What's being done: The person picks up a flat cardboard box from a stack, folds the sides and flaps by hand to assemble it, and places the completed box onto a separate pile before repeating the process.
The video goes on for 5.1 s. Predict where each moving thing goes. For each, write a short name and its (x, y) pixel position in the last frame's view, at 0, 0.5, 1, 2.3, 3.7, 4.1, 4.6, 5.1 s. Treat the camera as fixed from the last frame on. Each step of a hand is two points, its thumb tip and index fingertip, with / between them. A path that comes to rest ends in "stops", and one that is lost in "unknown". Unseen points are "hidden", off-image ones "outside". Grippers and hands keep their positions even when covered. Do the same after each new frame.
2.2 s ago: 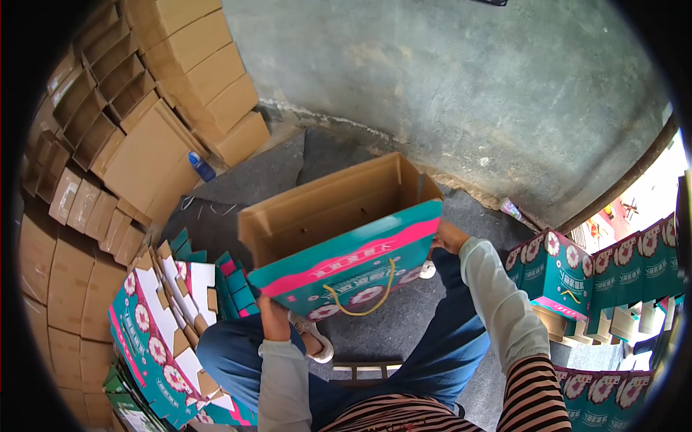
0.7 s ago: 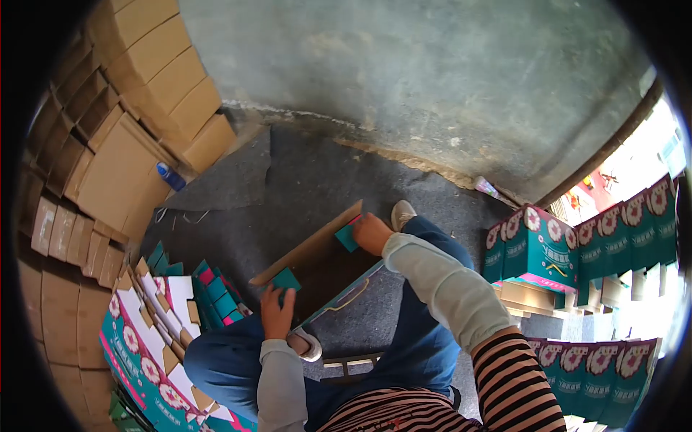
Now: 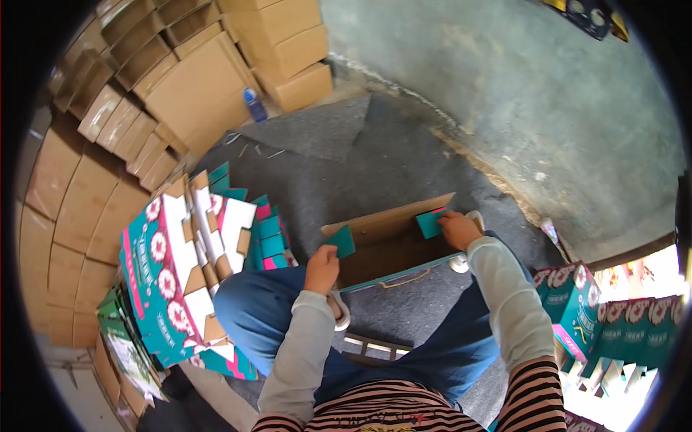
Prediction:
teal and pink cardboard gift box: (391, 246) (400, 244) (402, 246) (393, 249) (392, 247) (393, 247) (393, 247) (405, 242)
left hand: (337, 256)/(334, 248) (351, 240)/(343, 222) (346, 241)/(343, 225) (357, 269)/(347, 237) (354, 267)/(339, 238) (363, 275)/(338, 230) (360, 263)/(338, 229) unknown
right hand: (445, 229)/(440, 224) (442, 230)/(437, 224) (451, 218)/(462, 195) (428, 244)/(432, 211) (433, 239)/(429, 214) (432, 239)/(428, 213) (432, 239)/(427, 213) (454, 222)/(466, 228)

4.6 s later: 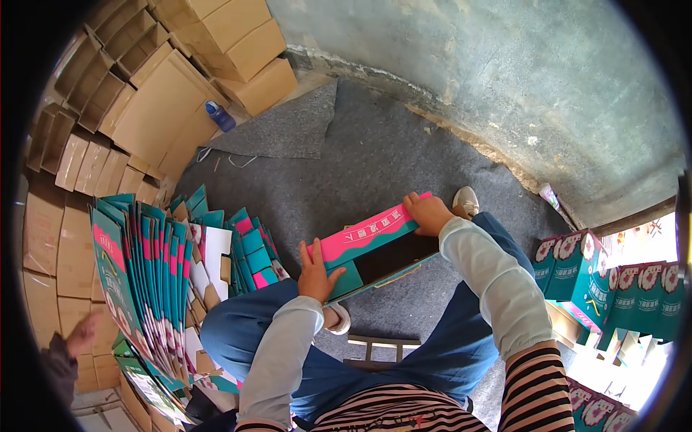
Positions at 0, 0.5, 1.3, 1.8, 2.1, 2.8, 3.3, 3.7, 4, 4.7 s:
teal and pink cardboard gift box: (376, 248) (388, 243) (384, 245) (382, 246) (391, 246) (388, 246) (382, 247) (374, 233) (486, 111) (603, 278)
right hand: (419, 231)/(410, 204) (440, 212)/(455, 216) (422, 237)/(436, 237) (447, 214)/(458, 220) (431, 217)/(442, 219) (434, 234)/(445, 226) (429, 237)/(435, 217) (431, 212)/(444, 191) (551, 159)/(565, 139) (594, 340)/(603, 335)

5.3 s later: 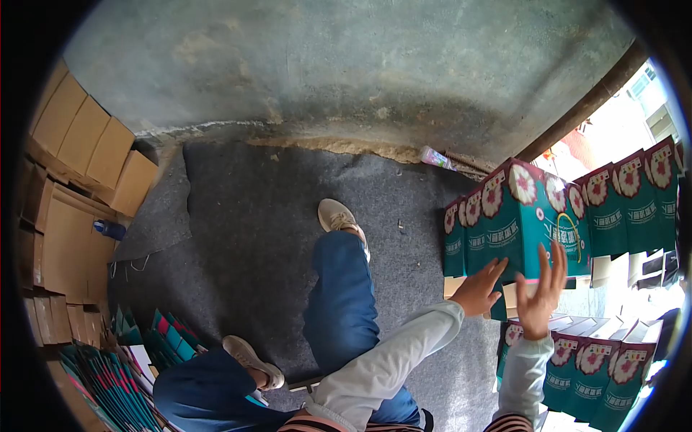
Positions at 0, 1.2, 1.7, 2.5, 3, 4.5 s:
teal and pink cardboard gift box: (532, 227) (517, 288) stops
teal and pink cardboard gift box: (84, 391) (84, 391) (98, 423) hidden hidden (165, 338)
left hand: (497, 296)/(504, 258) outside/(206, 428) (116, 431)/outside unknown
right hand: (535, 271)/(551, 246) (458, 252)/(459, 223) (273, 360)/(254, 347) (277, 357)/(264, 345) (201, 376)/(161, 352) (243, 284)/(257, 264)

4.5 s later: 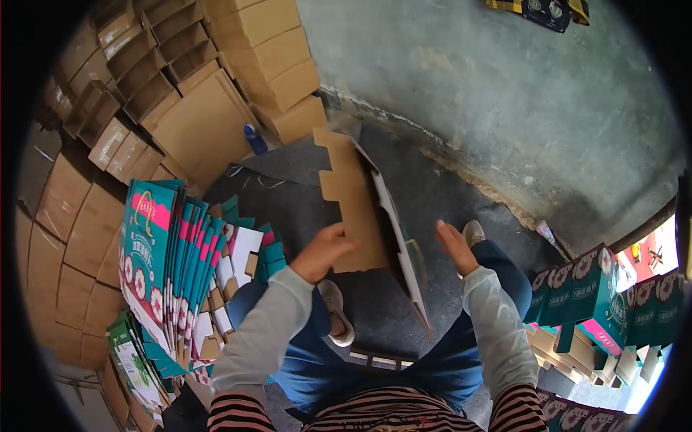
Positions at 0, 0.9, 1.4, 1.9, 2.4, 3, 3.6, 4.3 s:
teal and pink cardboard gift box: (373, 221) (381, 247) (391, 241) (383, 241) (394, 238) (394, 238) (394, 240) (402, 254)
left hand: (358, 241)/(365, 230) (349, 262)/(347, 222) (381, 257)/(380, 226) (380, 255)/(380, 223) (381, 266)/(380, 246) (394, 301)/(404, 283) (422, 305)/(409, 290) (381, 313)/(385, 299)
right hand: (439, 227)/(440, 225) (415, 236)/(411, 224) (419, 217)/(422, 205) (403, 321)/(406, 315) (400, 294)/(406, 278) (411, 198)/(418, 188) (414, 214)/(406, 205) (471, 242)/(477, 246)

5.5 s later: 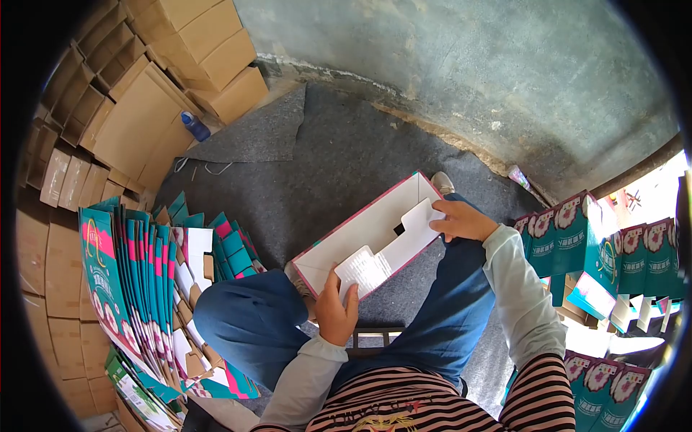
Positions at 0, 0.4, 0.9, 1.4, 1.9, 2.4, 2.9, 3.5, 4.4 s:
teal and pink cardboard gift box: (373, 240) (372, 239) (373, 240) (376, 239) (373, 235) (379, 252) (344, 183) (371, 243) (369, 232)
left hand: (354, 286)/(336, 265) (371, 297)/(359, 267) (371, 295)/(361, 266) (373, 297)/(364, 269) (350, 289)/(325, 264) (296, 257)/(321, 257) (263, 255)/(277, 237) (290, 264)/(298, 254) (298, 217)/(292, 225)
right hand: (434, 228)/(430, 206) (417, 250)/(404, 218) (417, 261)/(404, 224) (419, 264)/(407, 229) (422, 216)/(426, 193) (429, 175)/(425, 196) (456, 162)/(437, 174) (428, 195)/(424, 207) (418, 219)/(416, 196)

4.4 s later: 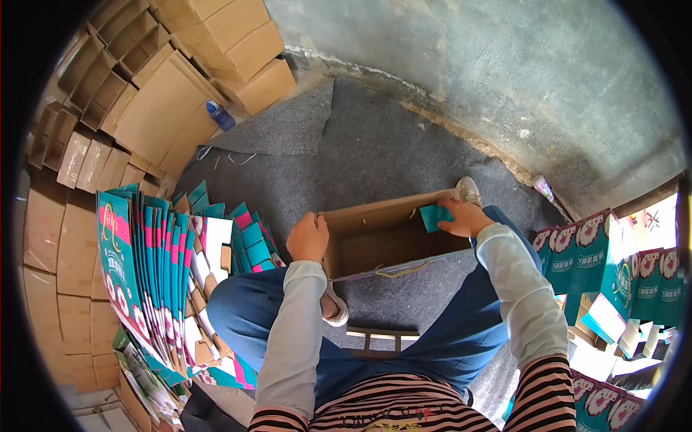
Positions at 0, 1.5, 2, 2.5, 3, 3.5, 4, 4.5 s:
left hand: (321, 215)/(314, 223) (332, 262)/(329, 246) (325, 253)/(310, 239) (325, 260)/(314, 246) (342, 255)/(329, 240) (341, 246)/(337, 246) (344, 252)/(342, 246) (357, 269)/(357, 247)
right hand: (442, 225)/(441, 202) (445, 223)/(442, 213) (433, 227)/(431, 211) (435, 235)/(430, 211) (434, 238)/(428, 202) (432, 234)/(429, 208) stops

